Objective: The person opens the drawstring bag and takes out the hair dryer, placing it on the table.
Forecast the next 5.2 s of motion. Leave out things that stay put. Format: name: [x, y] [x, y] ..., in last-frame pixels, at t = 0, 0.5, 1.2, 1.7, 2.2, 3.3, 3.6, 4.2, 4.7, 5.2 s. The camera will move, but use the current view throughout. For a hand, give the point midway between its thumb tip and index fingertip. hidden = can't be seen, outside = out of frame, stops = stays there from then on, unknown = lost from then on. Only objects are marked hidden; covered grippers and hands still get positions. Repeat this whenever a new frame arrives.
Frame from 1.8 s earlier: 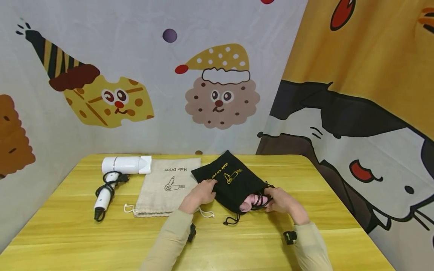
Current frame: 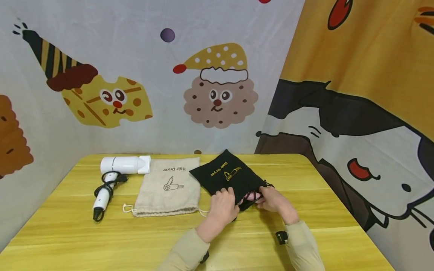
pink hair dryer: [252, 196] [249, 197] [244, 198] [244, 198] [244, 199] [250, 208] [253, 208] [259, 181] [271, 169] [280, 166]
left hand: [234, 201] [230, 202] [225, 198] [223, 197] [223, 197] [220, 187] [217, 185] [220, 189] [224, 195] [221, 197]
right hand: [260, 203] [260, 203] [263, 204] [264, 205] [265, 205] [276, 217] [280, 220] [285, 198] [290, 191] [287, 190]

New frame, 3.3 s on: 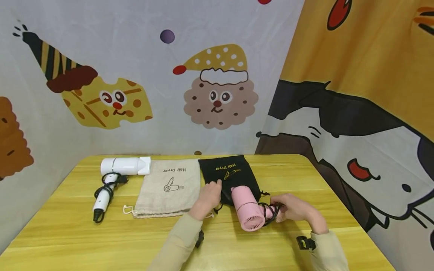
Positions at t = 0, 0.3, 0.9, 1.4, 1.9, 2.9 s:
pink hair dryer: [250, 209] [254, 209] [259, 181] [271, 169] [280, 167] hidden
left hand: [220, 188] [217, 186] [220, 190] [224, 196] [221, 198] unknown
right hand: [276, 218] [280, 221] [285, 198] [290, 192] [288, 191] unknown

